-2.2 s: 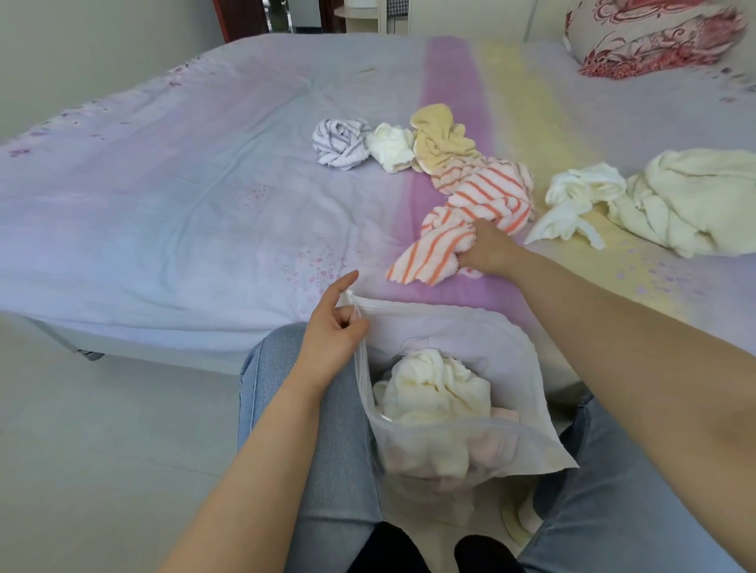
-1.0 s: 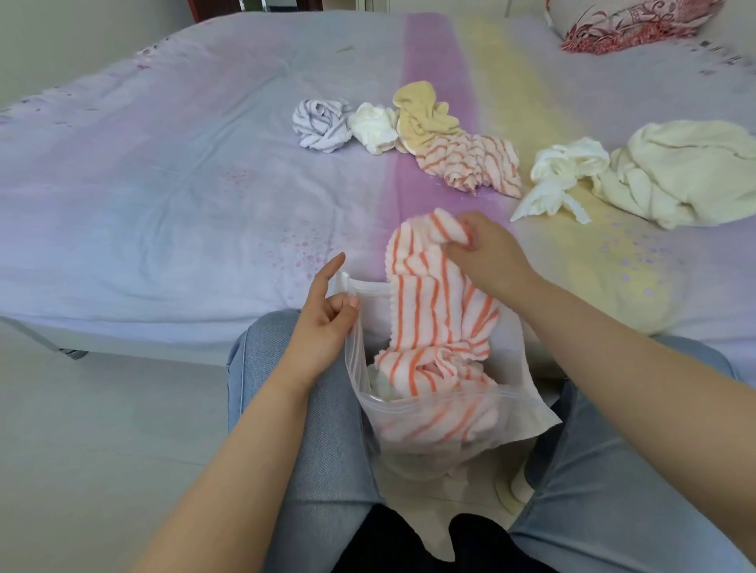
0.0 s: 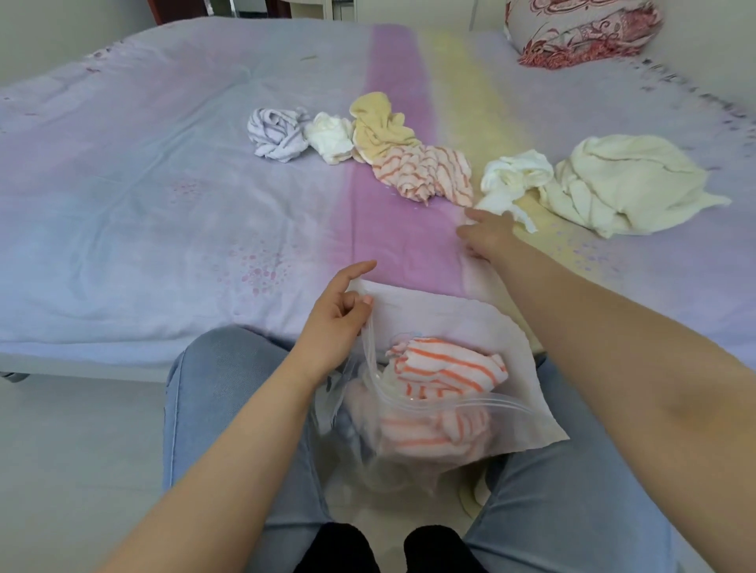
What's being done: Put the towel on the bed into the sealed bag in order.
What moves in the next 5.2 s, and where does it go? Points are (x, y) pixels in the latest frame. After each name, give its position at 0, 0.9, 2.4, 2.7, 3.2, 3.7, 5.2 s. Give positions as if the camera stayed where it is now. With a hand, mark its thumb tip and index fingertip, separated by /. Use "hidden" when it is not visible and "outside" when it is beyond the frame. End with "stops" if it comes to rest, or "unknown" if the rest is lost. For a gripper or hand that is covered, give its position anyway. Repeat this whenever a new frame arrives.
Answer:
translucent zip bag: (437, 384) (432, 382) (412, 403) (418, 407) (411, 445) (411, 445) (415, 418)
thin white cloth: (512, 183) (434, 229) (365, 415) (365, 443) stops
cream towel: (632, 177) (632, 177) (632, 177) (632, 177) (632, 177) (636, 177) (490, 257)
left hand: (364, 297)/(375, 262) (356, 294)/(358, 261) (337, 317)/(324, 281) (334, 317)/(321, 278) (422, 270)/(425, 249) (442, 288)/(437, 254) (364, 307)/(357, 306)
right hand: (457, 233)/(465, 217) (418, 248)/(452, 214) (390, 433)/(371, 427) (360, 352)/(348, 345) (512, 257)/(511, 244) (587, 228)/(581, 226) (482, 271)/(491, 250)

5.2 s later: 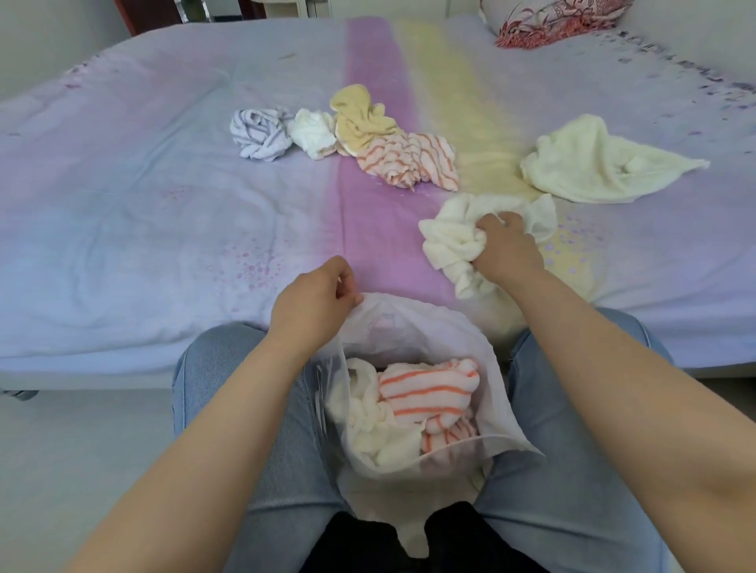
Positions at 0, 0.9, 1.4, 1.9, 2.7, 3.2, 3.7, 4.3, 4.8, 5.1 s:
translucent zip bag: (416, 396) (403, 391) (399, 403) (406, 387) (408, 373) (431, 362) (434, 360) (433, 365) (434, 365) (430, 369)
cream towel: (478, 236) (387, 339) (383, 369) (376, 379) (375, 377) (387, 377) stops
cream towel: (600, 165) (600, 165) (600, 165) (600, 165) (600, 165) (600, 165) (614, 156) (522, 217) (504, 248) (472, 273)
left hand: (357, 293)/(351, 291) (320, 301)/(337, 268) (337, 355)/(307, 392) (317, 339)/(297, 367) (343, 309)/(324, 334) (379, 285)/(375, 305) (389, 283)/(387, 303) (384, 284)/(379, 308) (381, 291)/(367, 321) (368, 299)/(356, 330)
right hand: (470, 250)/(478, 229) (403, 334)/(393, 312) (392, 367)/(392, 341) (370, 386)/(351, 344) (388, 347)/(366, 351) (507, 238)/(501, 227) (537, 214)/(547, 214) (481, 220)/(500, 176) (503, 232)/(502, 233) unknown

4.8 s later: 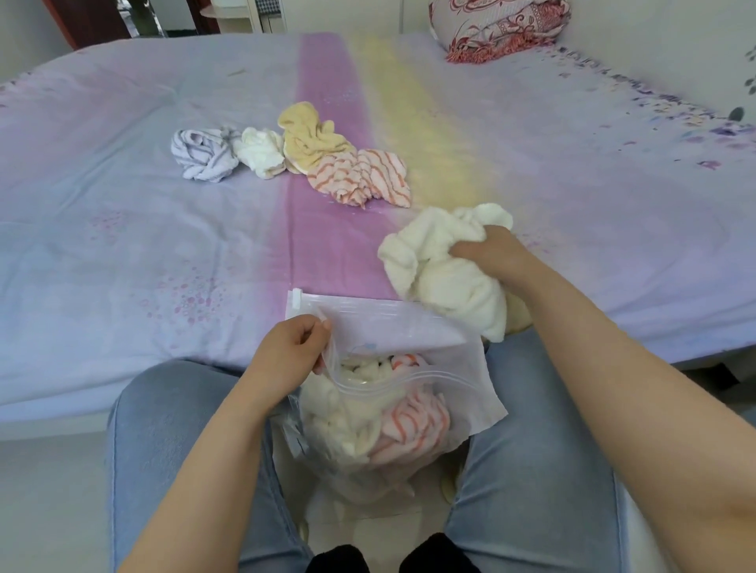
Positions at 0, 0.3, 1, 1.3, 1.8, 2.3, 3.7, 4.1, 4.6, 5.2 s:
cream towel: (446, 269) (420, 295) (350, 361) (362, 399) (350, 434) (342, 409) stops
pink striped towel: (360, 177) (360, 177) (360, 177) (360, 177) (360, 177) (360, 177) (299, 225) (327, 231) (330, 276) (335, 406)
left hand: (328, 318)/(314, 351) (314, 328)/(302, 363) (289, 335)/(280, 374) (284, 341)/(276, 375) (276, 370)/(268, 403) (267, 365)/(247, 391) (249, 348)/(232, 367) (245, 348)/(233, 371) (245, 356)/(227, 381) (240, 364)/(230, 388)

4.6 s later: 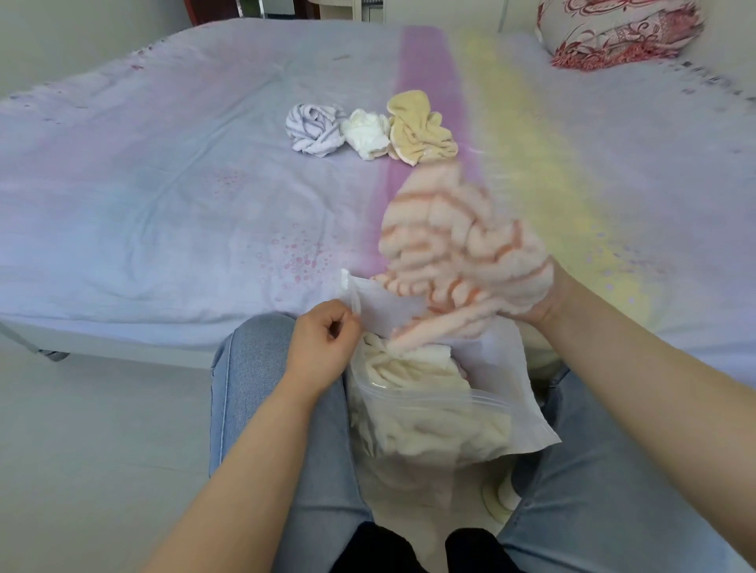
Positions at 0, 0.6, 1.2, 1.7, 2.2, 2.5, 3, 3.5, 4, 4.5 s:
translucent zip bag: (443, 390) (436, 393) (430, 398) (430, 396) (426, 386) (435, 402) (461, 415) (447, 429) (405, 417) (405, 417)
pink striped towel: (461, 254) (422, 383) (395, 398) (410, 388) stops
left hand: (354, 317)/(337, 337) (349, 324)/(338, 344) (346, 330)/(334, 350) (340, 326)/(329, 345) (336, 301)/(311, 319) (340, 279)/(323, 308) (379, 330)/(367, 355) (378, 356)/(362, 376) (354, 265)/(351, 286) (347, 183)/(328, 157)
right hand: (452, 246)/(434, 266) (419, 422)/(390, 403) (367, 398)/(366, 377) (376, 331)/(370, 319) (419, 292)/(423, 292) (405, 284)/(413, 287) (451, 315)/(435, 322) (475, 312)/(458, 311) (424, 280)/(431, 277) (376, 194)/(382, 173)

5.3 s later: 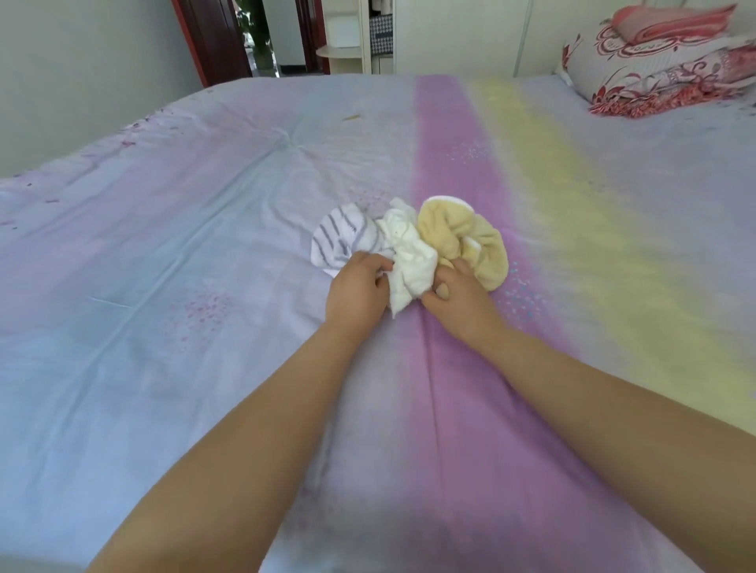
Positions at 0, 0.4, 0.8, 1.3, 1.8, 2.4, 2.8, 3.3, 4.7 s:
yellow towel with white trim: (463, 240) (534, 369) (555, 481) (605, 428) outside outside outside outside hidden
small white towel: (408, 252) (430, 366) (423, 463) (426, 442) (422, 522) (422, 522) (422, 522) (422, 522) (438, 456)
gray striped towel: (345, 239) (338, 328) (324, 367) (322, 376) stops
left hand: (381, 276)/(391, 267) (382, 382)/(391, 368) (334, 465)/(366, 424) (402, 507)/(404, 435) outside/(350, 564) outside outside outside outside
right hand: (423, 291)/(429, 291) (472, 431)/(479, 419) (517, 551)/(548, 449) (594, 451)/(620, 393) outside/(660, 514) outside outside outside (494, 449)/(477, 421)

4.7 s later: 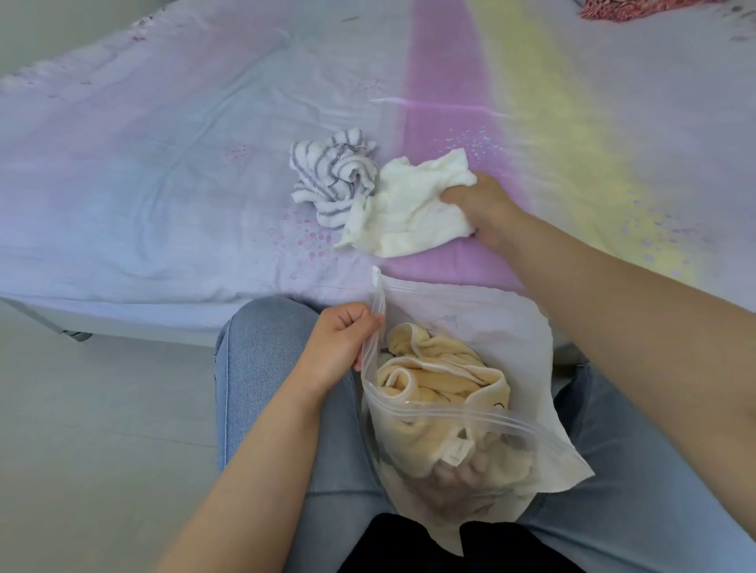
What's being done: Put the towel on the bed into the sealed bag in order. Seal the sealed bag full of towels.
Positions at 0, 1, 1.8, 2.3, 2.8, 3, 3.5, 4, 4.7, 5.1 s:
translucent zip bag: (461, 402) (466, 419) (460, 398) (452, 398) (455, 421) (453, 414) (446, 415) (433, 404) (464, 390) (467, 392)
small white towel: (408, 207) (413, 383) (454, 349) stops
gray striped towel: (332, 176) (332, 176) (332, 176) (333, 178) (407, 329) (417, 365) (431, 396) (451, 390) (451, 390) (434, 365)
left hand: (380, 314)/(358, 338) (381, 317)/(357, 340) (363, 307)/(340, 333) (354, 301)/(334, 328) (352, 320)/(356, 337) (360, 310)/(348, 343) (364, 310)/(345, 339) (353, 309)/(342, 273) (373, 313)/(365, 311) (371, 314)/(361, 310)
right hand: (442, 196)/(434, 187) (422, 426)/(419, 402) (374, 246)/(374, 247) (347, 217)/(350, 201) (473, 383)/(484, 390) (441, 394)/(474, 389) (416, 370)/(399, 360) (516, 388)/(516, 400) (421, 404)/(455, 316) (449, 369)/(455, 376)

